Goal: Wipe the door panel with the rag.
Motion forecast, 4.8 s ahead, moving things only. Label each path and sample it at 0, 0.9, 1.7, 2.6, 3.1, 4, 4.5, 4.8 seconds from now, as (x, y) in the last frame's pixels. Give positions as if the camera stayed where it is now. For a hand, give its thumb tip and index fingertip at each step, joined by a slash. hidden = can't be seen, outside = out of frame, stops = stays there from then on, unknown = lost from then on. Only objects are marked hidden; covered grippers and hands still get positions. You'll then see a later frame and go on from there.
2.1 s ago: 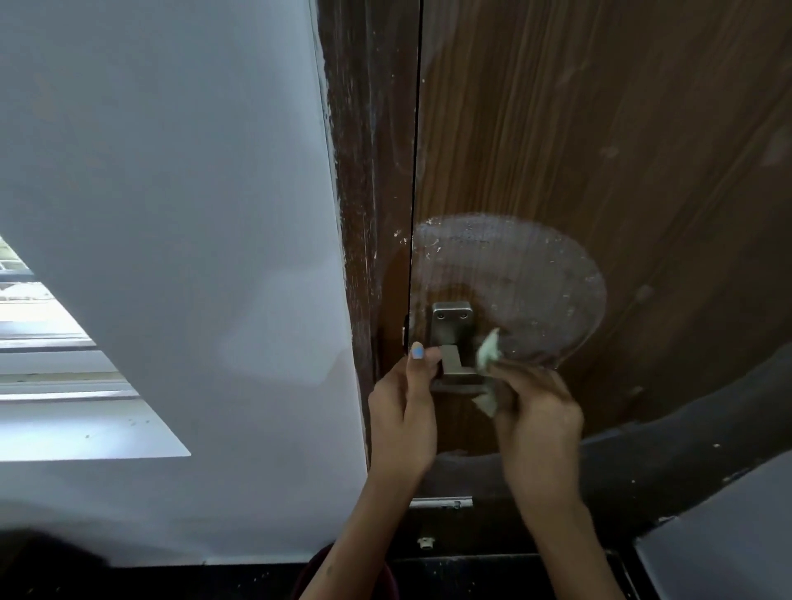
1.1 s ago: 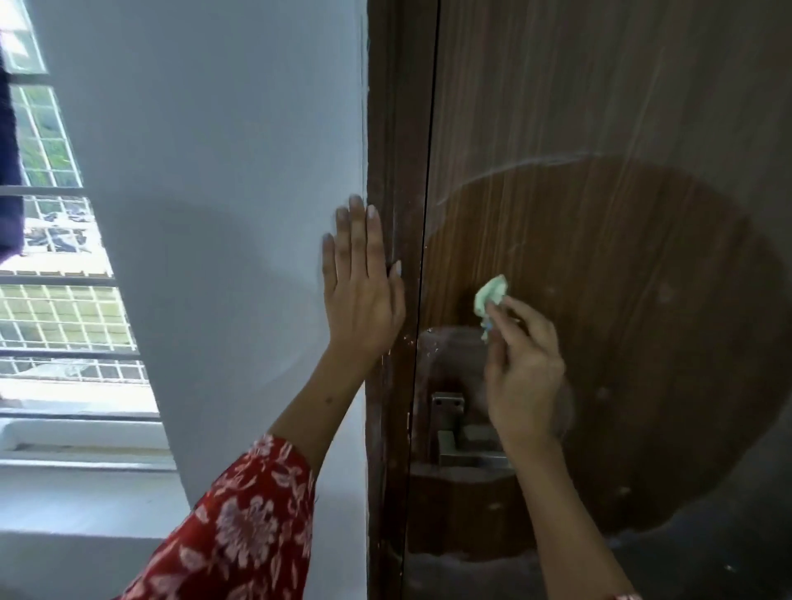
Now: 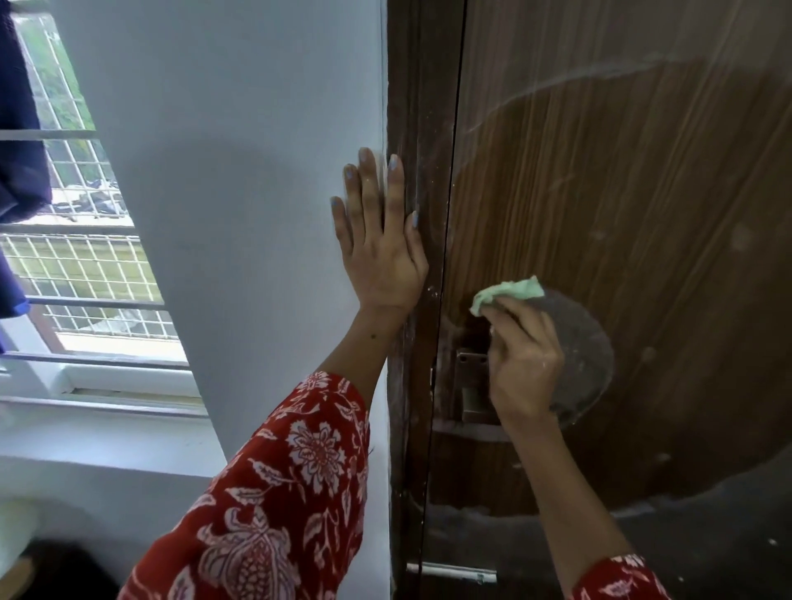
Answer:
light green rag: (506, 292) (452, 320) (567, 297) (491, 298) (469, 323) (447, 325) (569, 326) (539, 346)
right hand: (499, 326)/(491, 302) (457, 344)/(450, 332) (558, 329)/(555, 305) (486, 331)/(479, 306) (440, 369)/(453, 342) (402, 389)/(439, 344) (557, 354)/(562, 335) (534, 375)/(535, 351)

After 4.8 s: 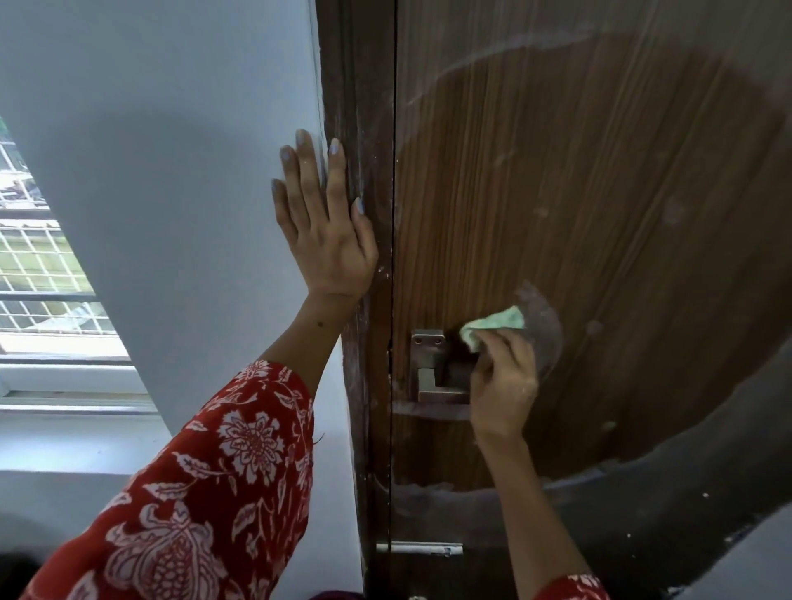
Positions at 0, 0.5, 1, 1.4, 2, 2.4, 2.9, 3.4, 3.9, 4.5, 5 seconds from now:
light green rag: (491, 324) (552, 308) (513, 274) (508, 232) (596, 215) (567, 304) (487, 327) (497, 342) (546, 341) (624, 321) (559, 339)
left hand: (353, 192)/(327, 143) (352, 194)/(324, 146) (350, 193)/(312, 151) (356, 197)/(318, 152) (359, 199)/(322, 152) (354, 198)/(320, 153) (353, 199)/(319, 155) (353, 199)/(319, 157) (353, 205)/(319, 165) stops
right hand: (487, 353)/(487, 329) (534, 328)/(544, 308) (488, 322)/(497, 290) (487, 266)/(494, 240) (556, 254)/(574, 226) (549, 327)/(551, 305) (479, 355)/(476, 339) (484, 355)/(487, 344) (533, 363)/(536, 349) (597, 344)/(613, 327) (542, 378)/(547, 350)

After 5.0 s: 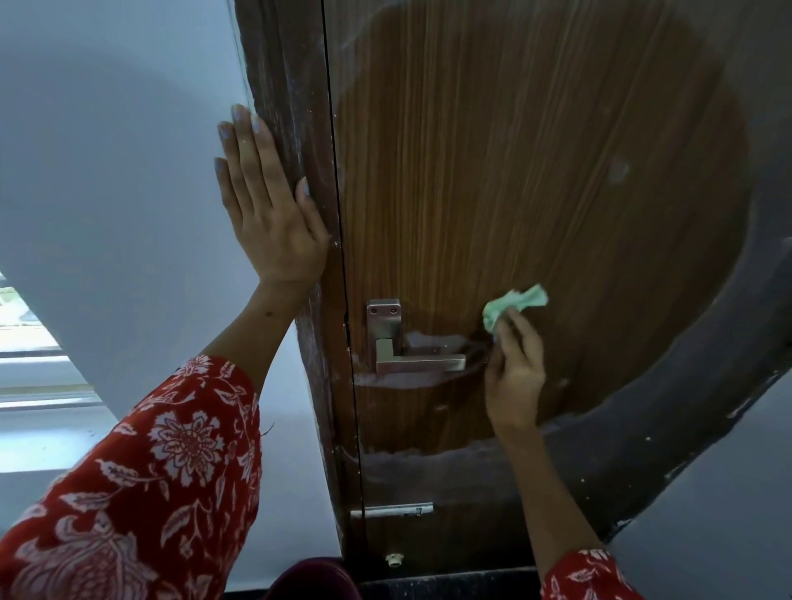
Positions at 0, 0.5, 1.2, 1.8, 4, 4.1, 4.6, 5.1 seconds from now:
light green rag: (514, 303) (527, 339) (475, 343) (416, 332) (595, 339) (600, 333) (581, 123) (346, 191)
right hand: (498, 342)/(503, 315) (480, 387)/(508, 347) (431, 408)/(453, 361) (396, 418)/(401, 372) (540, 352)/(588, 342) (547, 332)/(592, 329) (513, 170)/(556, 135) (356, 261)/(351, 209)

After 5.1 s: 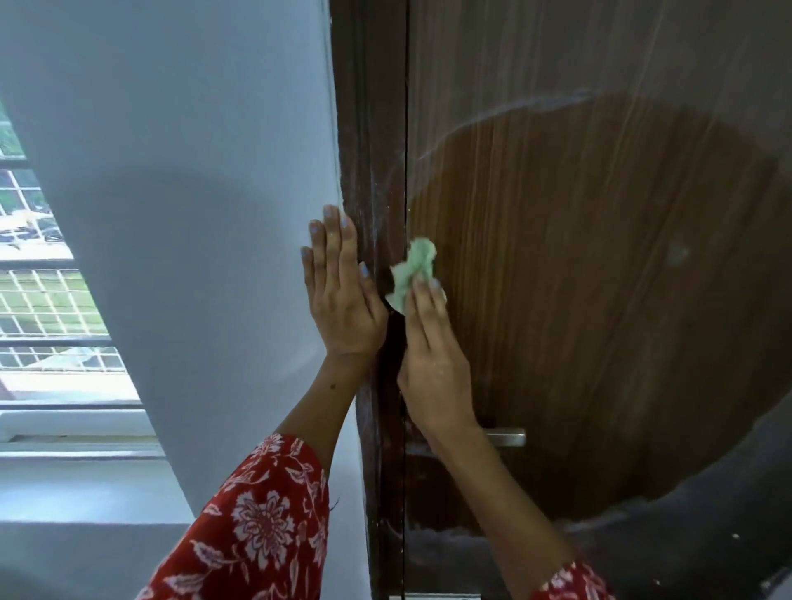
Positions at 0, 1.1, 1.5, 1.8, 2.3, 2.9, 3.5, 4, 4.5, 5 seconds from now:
light green rag: (413, 270) (409, 427) (426, 454) (430, 456) (484, 455) (486, 460) (505, 487) (417, 454) (396, 395) (417, 470)
right hand: (419, 333)/(417, 287) (396, 502)/(404, 443) (422, 542)/(423, 471) (421, 534)/(428, 465) (421, 510)/(463, 455) (407, 499)/(470, 456) (431, 481)/(492, 469) (371, 541)/(402, 464) (364, 463)/(384, 403) (413, 549)/(415, 480)

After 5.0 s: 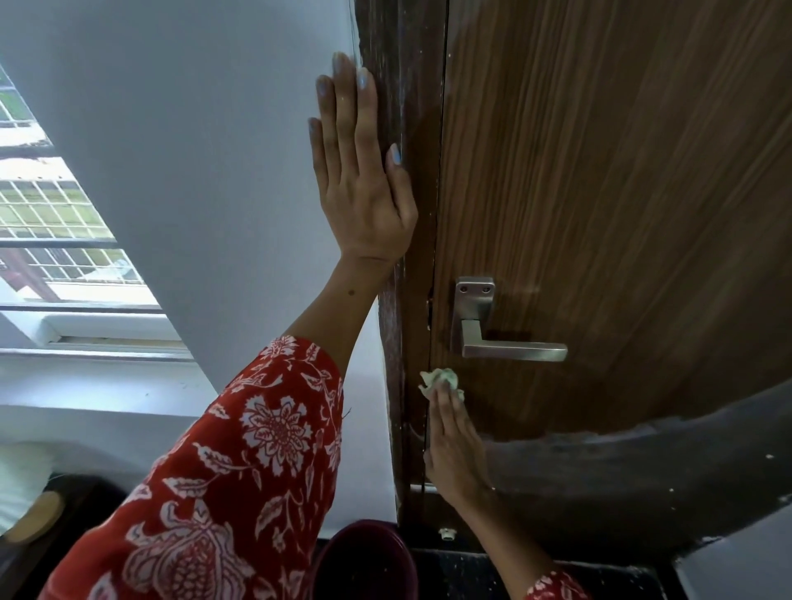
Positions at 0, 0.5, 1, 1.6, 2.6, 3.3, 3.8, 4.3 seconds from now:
light green rag: (441, 381) (475, 364) (607, 337) outside outside outside (715, 25) (610, 140)
right hand: (434, 451)/(439, 390) (451, 429)/(468, 363) (530, 383)/(586, 334) (759, 261)/(782, 237) outside (750, 6)/outside unknown

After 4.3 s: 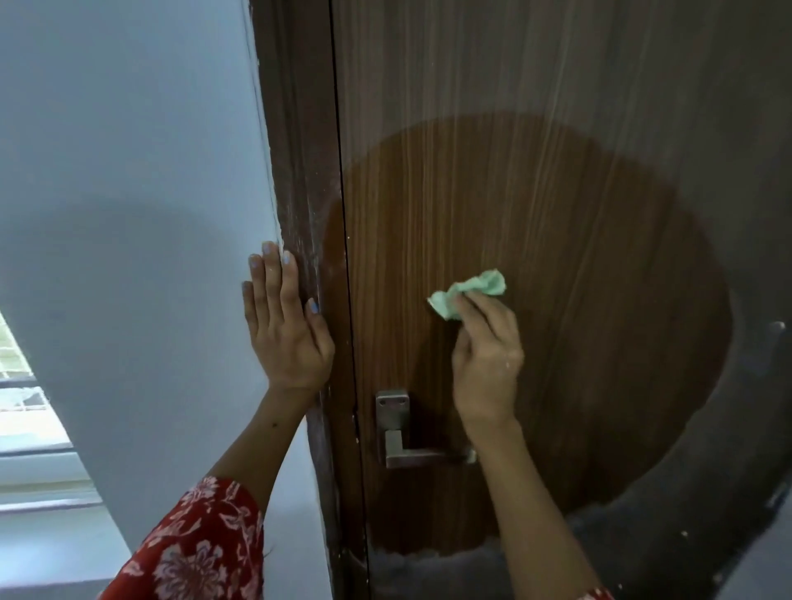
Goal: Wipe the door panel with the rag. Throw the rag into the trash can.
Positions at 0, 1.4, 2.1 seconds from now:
light green rag: (467, 291) outside outside
left hand: (307, 294)/(281, 249) (311, 436)/(296, 398) outside
right hand: (471, 321)/(470, 290) outside outside

